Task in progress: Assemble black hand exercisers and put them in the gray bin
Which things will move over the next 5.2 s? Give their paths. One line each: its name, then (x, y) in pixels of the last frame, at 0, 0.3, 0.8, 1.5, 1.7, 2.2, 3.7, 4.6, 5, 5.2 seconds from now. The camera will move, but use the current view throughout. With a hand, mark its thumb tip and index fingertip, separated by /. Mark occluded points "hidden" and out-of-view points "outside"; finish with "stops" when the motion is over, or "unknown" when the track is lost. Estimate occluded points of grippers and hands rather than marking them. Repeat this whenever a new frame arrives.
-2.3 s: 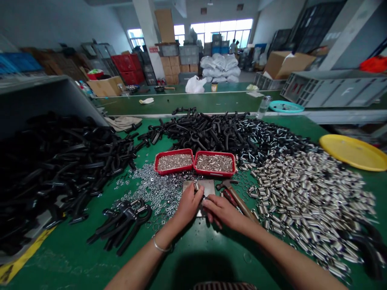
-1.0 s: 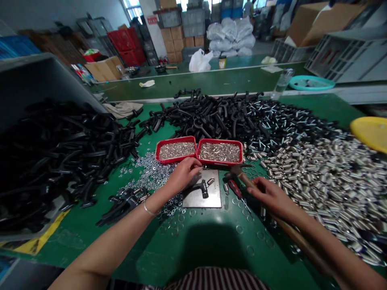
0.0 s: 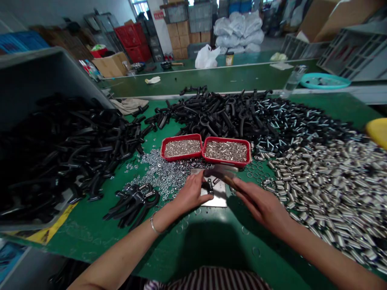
wooden-handled hammer: (248, 197) (244, 191) (243, 191) (233, 212) stops
black exerciser handle with spring: (203, 187) (203, 187) (202, 188) (217, 199) (223, 196) (224, 194) (213, 212) (204, 204) (199, 202) (199, 202)
black hooked exerciser handle: hidden hidden hidden hidden hidden hidden (202, 198) (191, 194) (192, 191) (192, 191)
left hand: (212, 197)/(208, 172) (211, 197)/(205, 169) (212, 197)/(204, 173) (191, 144)/(194, 141) (190, 132)/(196, 130) unknown
right hand: (239, 196)/(230, 180) (237, 186)/(230, 174) (235, 184)/(230, 174) (227, 178)/(221, 178) (229, 176)/(224, 181) (231, 172)/(227, 177) (217, 186)/(217, 193) (204, 185)/(207, 190) (222, 148)/(224, 150) (218, 146)/(220, 148)

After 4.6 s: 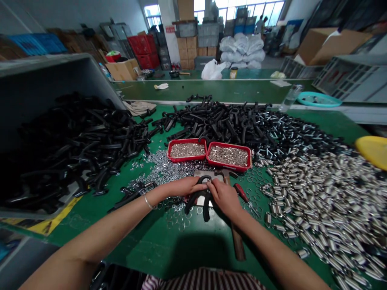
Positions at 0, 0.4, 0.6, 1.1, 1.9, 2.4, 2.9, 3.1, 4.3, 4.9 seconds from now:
wooden-handled hammer: (234, 219) (234, 219) (234, 219) (234, 219) (234, 219) (234, 219) (235, 210) (235, 210) (246, 200) (241, 201)
black hooked exerciser handle: (195, 193) (195, 191) (195, 191) (195, 191) (198, 188) (200, 187) (197, 194) (198, 193) (202, 188) (200, 189)
left hand: (209, 189)/(203, 193) (216, 152)/(216, 154) (218, 151)/(219, 153) (216, 147)/(214, 147) (204, 188)/(201, 187) (205, 187)/(202, 185) (205, 188)/(204, 190) (206, 192)/(204, 191) (212, 189)/(208, 188) (206, 199)/(199, 190)
right hand: (209, 184)/(211, 190) (226, 152)/(228, 154) (223, 151)/(224, 152) (224, 148)/(225, 148) (214, 180)/(215, 183) (212, 181)/(211, 182) (224, 196)/(229, 187) (224, 193)/(229, 183) (238, 203)/(232, 187) (236, 207)/(228, 188)

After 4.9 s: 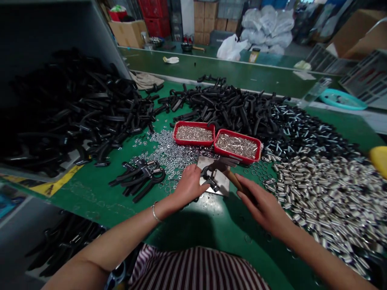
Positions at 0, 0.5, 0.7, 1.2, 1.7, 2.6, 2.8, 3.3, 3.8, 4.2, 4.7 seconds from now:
wooden-handled hammer: (245, 192) (265, 204) (256, 199) (245, 192) (275, 206) (283, 204) stops
red-handled screwdriver: (248, 189) (248, 189) (248, 189) (248, 189) (248, 189) (248, 189) (248, 189) (248, 189) (248, 189) (255, 166) (227, 158)
black exerciser handle with spring: (204, 185) (204, 163) (207, 173) (206, 174) (200, 171) (207, 181) stops
black hooked exerciser handle: (203, 175) (210, 163) (215, 171) (215, 177) (211, 175) (217, 176) (216, 176) (218, 178) stops
left hand: (208, 185)/(203, 176) (205, 169)/(212, 158) (211, 173)/(212, 160) (211, 178)/(209, 169) (213, 167)/(212, 163) (194, 184)/(201, 171) (189, 178)/(194, 174) (174, 189)/(179, 186) (201, 181)/(202, 175) (213, 179)/(214, 166) (212, 178)/(212, 167)
right hand: (241, 196)/(235, 177) (256, 198)/(259, 182) (251, 197)/(251, 181) (238, 190)/(229, 175) (267, 191)/(264, 180) (213, 191)/(213, 179) (213, 192)/(212, 179) (215, 192)/(212, 179) (239, 179)/(239, 174) (247, 168)/(251, 165) (224, 159)/(227, 159)

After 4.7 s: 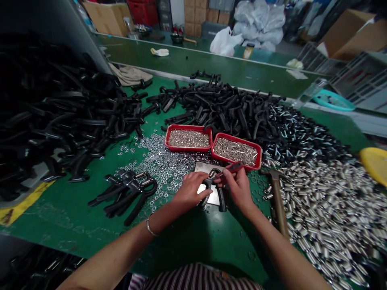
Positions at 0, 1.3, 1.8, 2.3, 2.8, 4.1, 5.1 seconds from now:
red-handled screwdriver: (229, 171) (226, 174) (215, 175) (230, 171) (236, 174) (244, 210) (244, 210)
left hand: (211, 191)/(210, 177) (212, 192)/(210, 177) (211, 191)/(211, 179) (211, 192)/(211, 177) (199, 193)/(203, 185) (171, 229)/(171, 228) (174, 212)/(174, 214)
right hand: (224, 171)/(227, 169) (225, 172)/(228, 171) (210, 176)/(215, 173) (229, 168)/(230, 169) (230, 179)/(233, 178) (199, 139)/(199, 139) (215, 181)/(215, 183)

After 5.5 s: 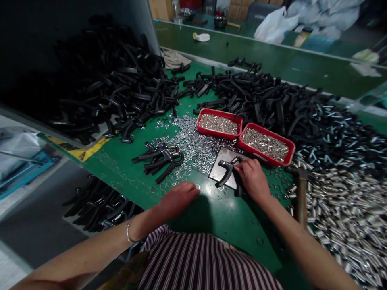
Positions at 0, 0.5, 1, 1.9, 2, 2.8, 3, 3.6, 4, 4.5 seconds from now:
wooden-handled hammer: (302, 205) (302, 205) (302, 205) (302, 205) (302, 205) (305, 221) (343, 222) (290, 188) (282, 200) (286, 197)
black hooked exerciser handle: (238, 178) (238, 178) (237, 177) (240, 176) (239, 176) (239, 177) (241, 178) (246, 174) (241, 175) (241, 173)
left hand: (195, 196)/(198, 194) (197, 192)/(196, 193) (234, 162)/(232, 162) (239, 167)/(235, 167) (238, 165)/(234, 165) (238, 167)/(233, 167) (240, 164)/(236, 164) (230, 152)/(230, 152) (243, 151)/(241, 153) (244, 153)/(240, 155)
right hand: (236, 168)/(235, 168) (236, 169)/(235, 169) (238, 168)/(235, 169) (262, 174)/(260, 170) (276, 180)/(273, 177) (299, 194)/(300, 186) (320, 194)/(309, 196) (271, 186)/(264, 174) (271, 186)/(262, 188) (271, 184)/(261, 184)

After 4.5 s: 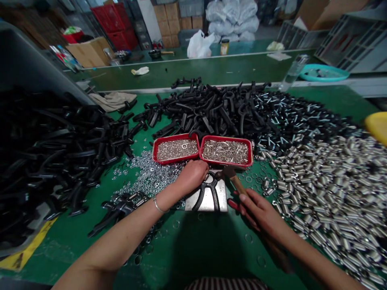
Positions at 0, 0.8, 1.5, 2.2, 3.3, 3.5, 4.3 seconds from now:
wooden-handled hammer: (254, 209) (250, 190) (256, 223) (283, 193) stops
red-handled screwdriver: (241, 210) (241, 210) (241, 210) (243, 208) (208, 179) (204, 183) (228, 218)
left hand: (208, 169)/(206, 172) (176, 153)/(177, 153) (166, 142)/(167, 142) (173, 158)/(175, 158) (206, 210)/(213, 206) (207, 209)/(214, 205) (205, 183)/(205, 184)
right hand: (240, 196)/(235, 196) (231, 185)/(232, 190) (246, 209)/(239, 209) (244, 211)/(246, 208) (203, 182)/(203, 181) (202, 186)/(201, 184) (238, 213)/(224, 201)

